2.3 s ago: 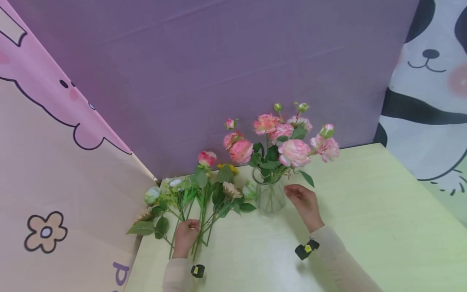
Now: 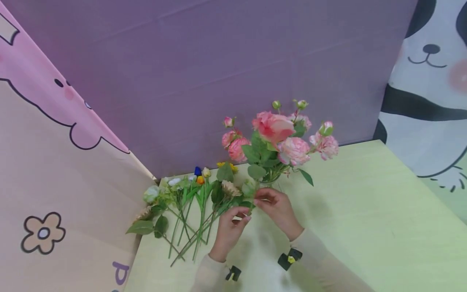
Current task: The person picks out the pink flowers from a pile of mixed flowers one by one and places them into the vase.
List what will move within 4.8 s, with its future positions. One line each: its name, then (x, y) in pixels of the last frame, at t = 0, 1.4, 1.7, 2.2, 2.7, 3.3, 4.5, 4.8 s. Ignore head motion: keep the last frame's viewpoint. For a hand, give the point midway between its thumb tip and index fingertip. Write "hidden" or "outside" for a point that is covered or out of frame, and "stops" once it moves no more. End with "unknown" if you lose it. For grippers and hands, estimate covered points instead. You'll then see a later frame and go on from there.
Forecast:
coral pink rose: (262, 154) (271, 121) (273, 115) (277, 107) (277, 101) (279, 96) (240, 131) (231, 134)
left hand: (251, 213) (252, 190) (261, 188) (267, 181) stops
right hand: (255, 198) (265, 172) (267, 167) (268, 161) (268, 156) (269, 148) (258, 158) (254, 162)

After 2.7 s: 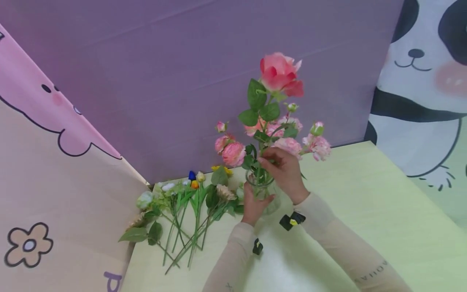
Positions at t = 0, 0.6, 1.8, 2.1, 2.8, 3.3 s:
coral pink rose: (270, 104) (272, 99) (233, 135) (225, 138) (211, 157) (215, 156)
right hand: (262, 159) (263, 151) (252, 161) (249, 165) (248, 174) (250, 175)

